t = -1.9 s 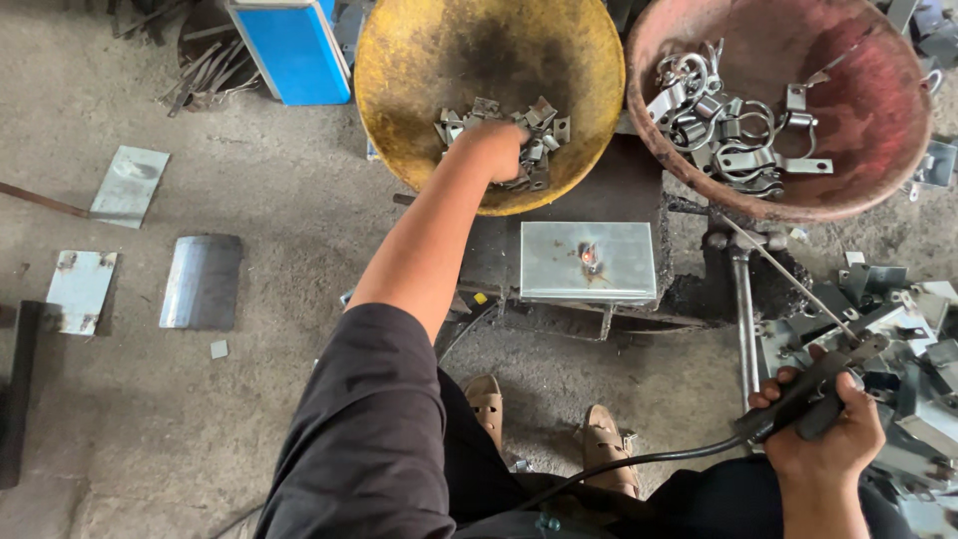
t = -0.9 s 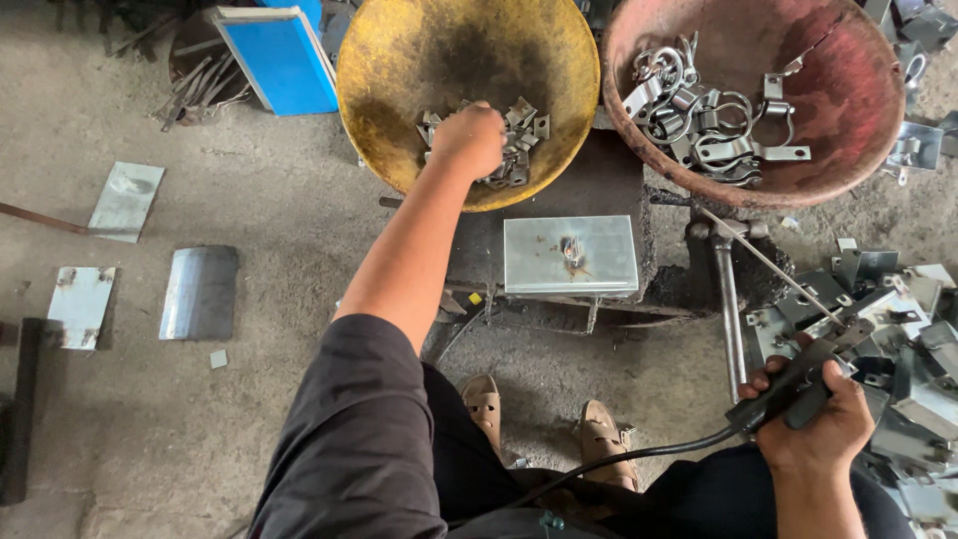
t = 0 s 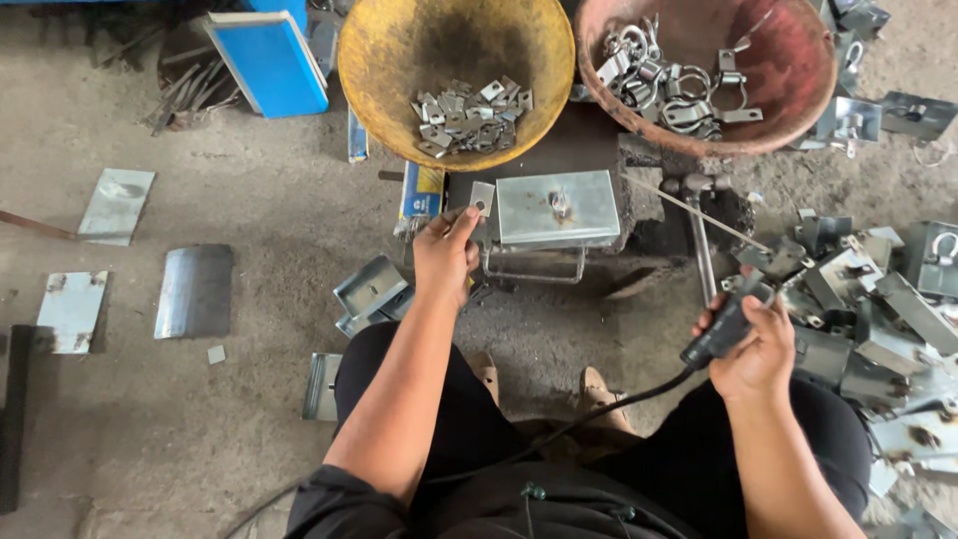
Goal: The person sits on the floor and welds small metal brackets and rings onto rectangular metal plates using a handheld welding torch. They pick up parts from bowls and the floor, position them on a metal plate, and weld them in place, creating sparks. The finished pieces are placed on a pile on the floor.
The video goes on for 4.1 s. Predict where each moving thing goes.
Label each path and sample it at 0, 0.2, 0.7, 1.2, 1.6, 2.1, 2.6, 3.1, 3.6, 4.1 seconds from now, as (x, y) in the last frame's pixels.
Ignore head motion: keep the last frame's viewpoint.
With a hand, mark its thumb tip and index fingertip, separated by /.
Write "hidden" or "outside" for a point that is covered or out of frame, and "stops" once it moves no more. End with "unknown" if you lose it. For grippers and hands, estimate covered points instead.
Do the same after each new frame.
welding electrode holder with rod: (733, 319) (721, 314) (555, 341) (556, 331) (564, 337) (715, 308) (663, 331) (652, 332) (648, 328) (645, 328)
small metal bracket with hole: (481, 198) (453, 214) (410, 217) (390, 222) (394, 224) (453, 237) (509, 259) stops
left hand: (471, 209)/(473, 212) (452, 222)/(455, 225) (432, 207)/(435, 210) (426, 207)/(431, 211) (431, 208)/(435, 209) (485, 227)/(491, 228) (523, 249)/(525, 255) (522, 247)/(523, 257) (521, 246)/(521, 253) (516, 248)/(521, 247)
right hand: (751, 302)/(747, 269) (678, 335)/(712, 292) (535, 367)/(560, 305) (537, 357)/(560, 295) (541, 358)/(565, 294) (674, 318)/(719, 277) (620, 349)/(667, 292) (613, 347)/(656, 295) (607, 343)/(632, 310) (603, 343)/(628, 312)

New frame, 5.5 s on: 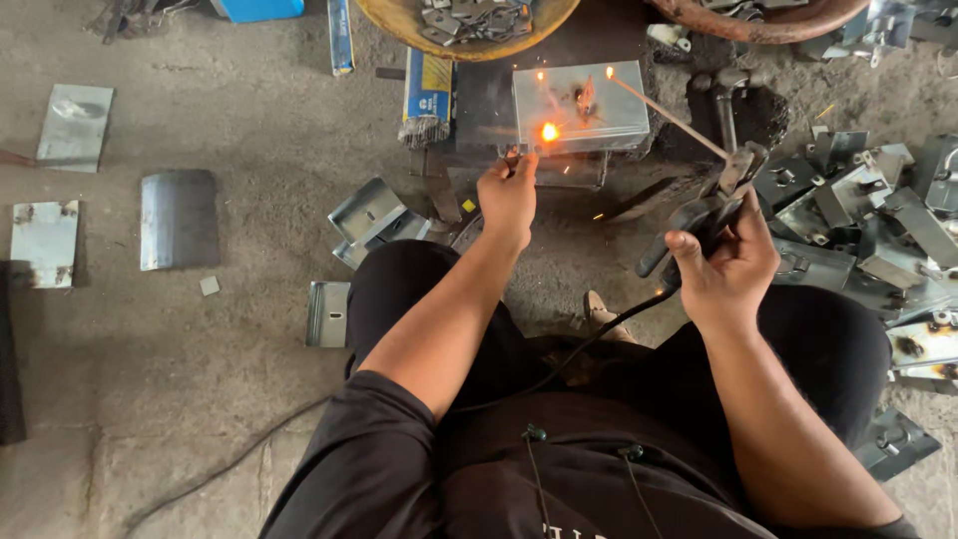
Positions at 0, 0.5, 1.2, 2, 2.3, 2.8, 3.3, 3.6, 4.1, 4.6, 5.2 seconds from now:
welding electrode holder with rod: (709, 219) (553, 274) (539, 253) (535, 238) (540, 233) (550, 245) (814, 241) (797, 251) (787, 253) (785, 244) (766, 254)
rectangular metal plate with weld marks: (579, 103) (579, 103) (579, 103) (579, 103) (579, 103) (579, 103) (579, 103) (571, 93) (598, 88) (583, 97) (558, 105)
small metal bracket with hole: (533, 141) (517, 141) (517, 141) (517, 141) (517, 141) (517, 141) (517, 141) (519, 134) (564, 52) (593, 30) (602, 56)
left hand: (532, 156)/(534, 168) (594, 257)/(589, 251) (612, 224)/(612, 215) (590, 247)/(597, 237) (591, 249)/(600, 238) (584, 250)/(597, 238) (619, 238)/(630, 173) (621, 152)/(640, 91) (583, 158)/(613, 158) (565, 171)/(509, 84) (508, 157)/(500, 49)
right hand: (670, 233)/(704, 193) (542, 302)/(564, 243) (526, 275)/(537, 221) (525, 262)/(538, 205) (528, 259)/(543, 200) (547, 265)/(565, 210) (897, 222)/(817, 207) (853, 227)/(808, 215) (840, 233)/(803, 224) (830, 226)/(792, 219) (808, 226)/(777, 222)

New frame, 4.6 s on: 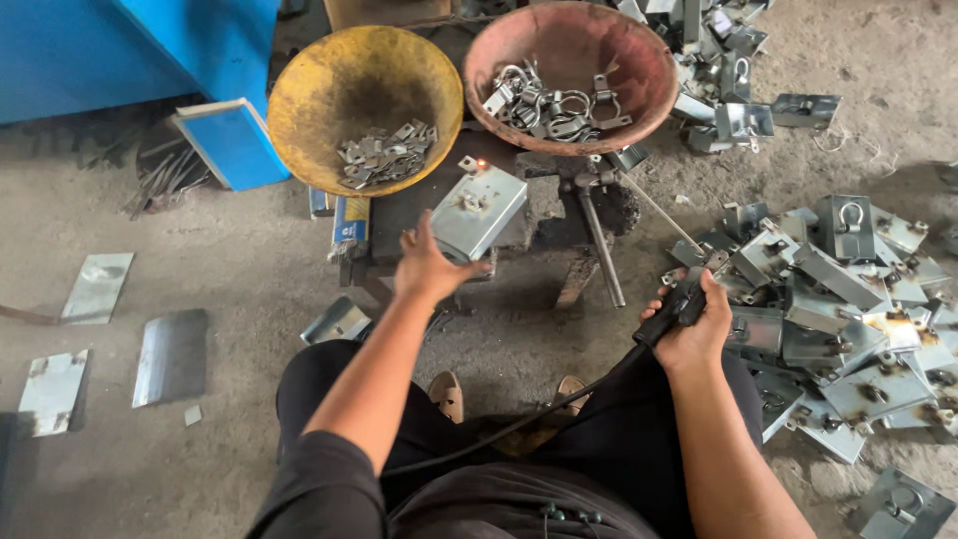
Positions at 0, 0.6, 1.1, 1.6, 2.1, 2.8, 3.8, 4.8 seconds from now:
welding electrode holder with rod: (683, 299) (669, 310) (649, 303) (643, 300) (605, 283) (602, 269) (529, 295) (523, 293)
rectangular metal plate with weld marks: (477, 211) (460, 218) (450, 222) stops
small metal bracket with hole: (469, 165) (484, 176) (472, 181) stops
small metal bracket with hole: hidden hidden (462, 318) (457, 289) (420, 265) (407, 257) stops
left hand: (481, 269)/(423, 210) (434, 266)/(413, 186) (478, 337)/(487, 302) (477, 295)/(470, 292) (451, 269)/(453, 272) (431, 263)/(432, 262) (431, 267)/(438, 282) (432, 269)/(437, 276)
right hand: (711, 278)/(683, 277) (692, 282)/(672, 282) (663, 276)/(652, 278) (651, 262)/(650, 265) (596, 256)/(609, 245) (569, 281)/(600, 240) (503, 321)/(526, 265) (497, 315)/(510, 277)

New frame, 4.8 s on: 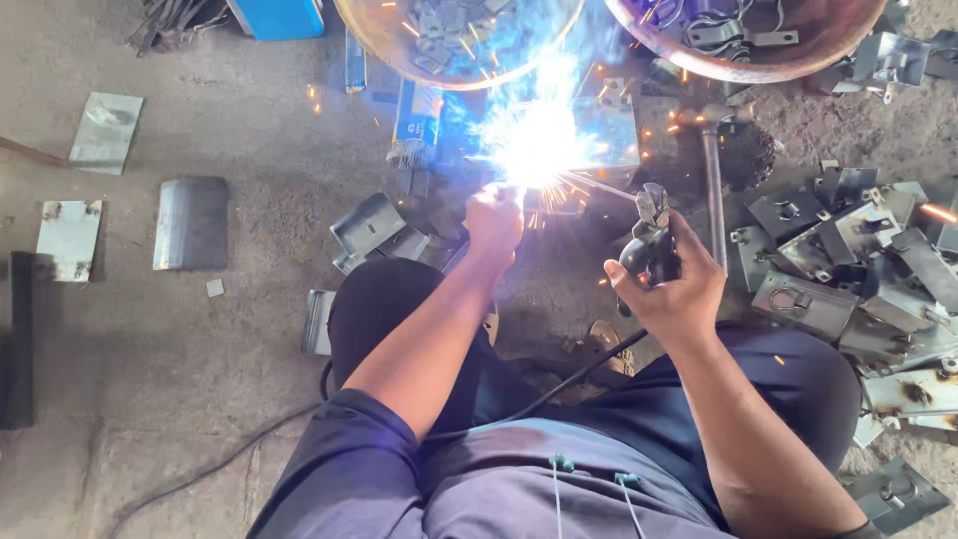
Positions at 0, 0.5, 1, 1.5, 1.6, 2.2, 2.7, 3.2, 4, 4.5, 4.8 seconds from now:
welding electrode holder with rod: (650, 244) (647, 247) (640, 253) (636, 253) (608, 270) (480, 306) (433, 290) (419, 286) (418, 278) (568, 235) (837, 303)
small metal bracket with hole: (521, 177) (520, 178) (517, 182) (510, 181) (508, 183) (484, 189) stops
left hand: (518, 186)/(521, 195) (518, 188)/(523, 197) (518, 187)/(519, 206) (518, 183)/(523, 198) (519, 182)/(525, 198) (611, 286)/(596, 289) (603, 297)/(592, 294) (603, 299)/(598, 295) (604, 300)/(608, 294) (607, 246)/(613, 219) (577, 190)/(579, 189)
right hand: (611, 262)/(638, 222) (611, 261)/(635, 235) (609, 268)/(633, 233) (622, 271)/(664, 213) (604, 283)/(647, 226) (534, 313)/(547, 268) (525, 300)/(537, 252) (524, 294)/(535, 246) (526, 287)/(535, 241) (641, 233)/(655, 209) (943, 293)/(864, 277)

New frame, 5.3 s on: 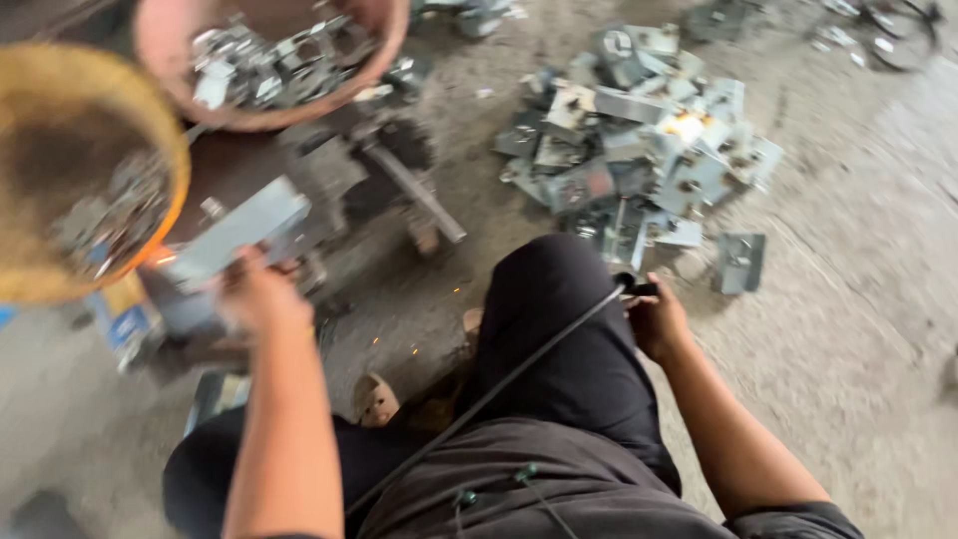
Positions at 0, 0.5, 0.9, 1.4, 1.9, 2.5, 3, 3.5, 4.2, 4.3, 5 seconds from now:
welding electrode holder with rod: (635, 289) (666, 294) (675, 312) stops
rectangular metal plate with weld marks: (239, 232) (501, 215) (717, 83) (726, 242) hidden hidden hidden hidden hidden hidden hidden
slotted rectangular metal plate: (219, 397) (219, 397) (219, 397) (219, 397) (219, 397) (219, 397) (219, 397) (225, 429) (154, 466) (172, 425) (235, 378)
left hand: (249, 251)/(238, 254) (429, 216)/(435, 223) (579, 123)/(575, 112) (296, 319)/(288, 302) unknown
right hand: (655, 274)/(640, 305) (676, 288)/(671, 323) (690, 307)/(689, 334) (716, 253)/(707, 269) (512, 292)/(515, 305) (390, 311)/(403, 324) (384, 349)/(393, 349) (433, 307)/(442, 307) (404, 332)/(412, 329) (388, 336)/(393, 333) (351, 364)/(355, 357)

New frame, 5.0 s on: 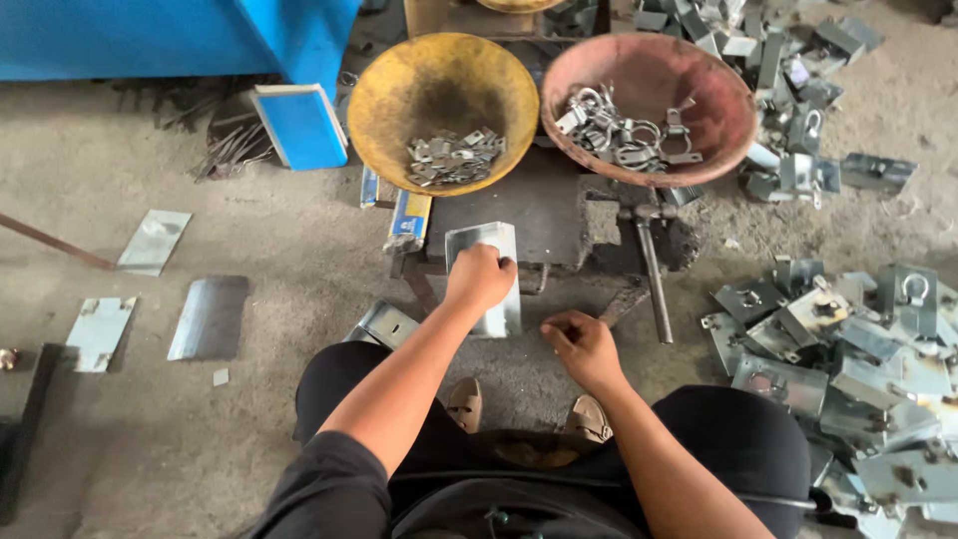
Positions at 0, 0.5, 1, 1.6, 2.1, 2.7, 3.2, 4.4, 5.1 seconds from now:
slotted rectangular metal plate: (484, 279) (504, 273) (493, 267) (493, 267) (493, 267) (493, 267) (493, 267) (512, 267) (511, 267)
metal ring latch: hidden hidden (659, 140) (656, 139) (512, 231) (506, 259) (496, 247) (506, 236) (504, 248)
metal-handled hammer: (651, 262) (651, 262) (651, 262) (651, 262) (651, 262) (657, 252) (651, 259) (583, 258) (611, 262)
left hand: (511, 260)/(495, 268) (531, 237)/(506, 236) (658, 163)/(639, 151) (667, 151)/(643, 163) (517, 204)/(515, 205) (506, 251)/(505, 241) (498, 226)/(494, 217) (499, 215)/(501, 204) (499, 231)/(492, 200)
right hand: (547, 328)/(549, 328) (555, 331)/(554, 328) (568, 322)/(562, 320) (577, 314)/(571, 315) (611, 299)/(609, 294) (650, 294)/(669, 280) (652, 302)/(664, 295) (594, 338)/(596, 339) (604, 335)/(608, 347)

